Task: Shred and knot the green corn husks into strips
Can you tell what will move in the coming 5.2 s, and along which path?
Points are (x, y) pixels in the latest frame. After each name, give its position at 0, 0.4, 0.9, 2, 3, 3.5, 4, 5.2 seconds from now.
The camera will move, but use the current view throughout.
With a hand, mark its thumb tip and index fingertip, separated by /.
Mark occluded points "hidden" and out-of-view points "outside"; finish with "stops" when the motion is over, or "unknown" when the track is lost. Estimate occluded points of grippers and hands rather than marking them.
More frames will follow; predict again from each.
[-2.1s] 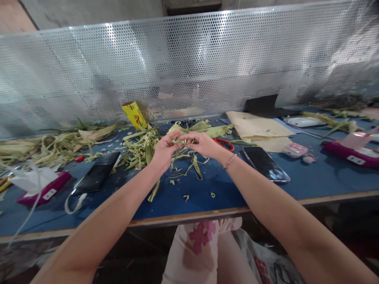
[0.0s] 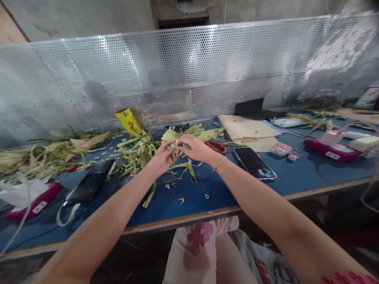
left hand: (177, 147)/(173, 142) (170, 142)/(169, 145) (174, 149)/(173, 154) (173, 146)/(169, 147) (182, 152)/(179, 146) (181, 150)/(180, 146) (176, 145)/(174, 152) (175, 147)/(172, 156)
right hand: (177, 147)/(176, 148) (180, 143)/(183, 146) (180, 145)/(183, 148) (181, 146)/(183, 146) (177, 146)/(180, 147) (178, 145)/(180, 146) (179, 143)/(180, 145) (182, 147)/(184, 150)

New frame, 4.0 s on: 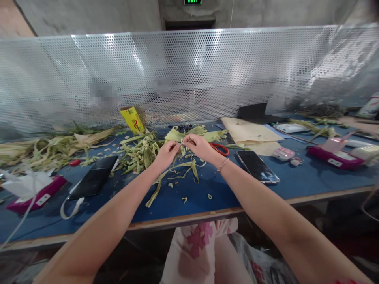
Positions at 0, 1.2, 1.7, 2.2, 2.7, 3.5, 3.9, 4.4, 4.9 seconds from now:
knotted green corn husk strip: (181, 148) (181, 150) (180, 150) (178, 152) (175, 150) (178, 152) (179, 155) (177, 157) (179, 160)
red and yellow handled scissors: (219, 150) (219, 150) (219, 150) (211, 153) (211, 147) (214, 154) stops
left hand: (181, 145)/(178, 151) (180, 146)/(176, 155) (180, 146)/(183, 147) (177, 145)/(175, 144) (173, 144)/(171, 141) (179, 147)/(174, 143) (181, 147)/(178, 145) (182, 153)/(177, 148) (182, 153)/(177, 150)
right hand: (184, 142)/(184, 144) (186, 146)/(188, 149) (185, 144)/(186, 147) (211, 150)/(208, 148) (212, 145)/(211, 141) (181, 150)/(178, 150) (183, 151)/(181, 151) (178, 154)/(179, 153) (178, 157)/(180, 156)

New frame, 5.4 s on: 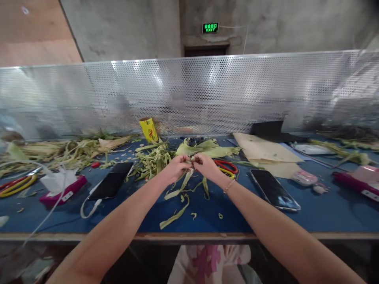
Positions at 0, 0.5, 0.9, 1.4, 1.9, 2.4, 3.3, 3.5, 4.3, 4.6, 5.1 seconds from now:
left hand: (194, 166)/(190, 160) (194, 160)/(190, 158) (195, 160)/(194, 159) (195, 162)/(197, 161) (195, 160)/(195, 161) (195, 162)/(193, 161) (192, 162)/(193, 160) (192, 162)/(191, 158) (193, 160)/(193, 159) stops

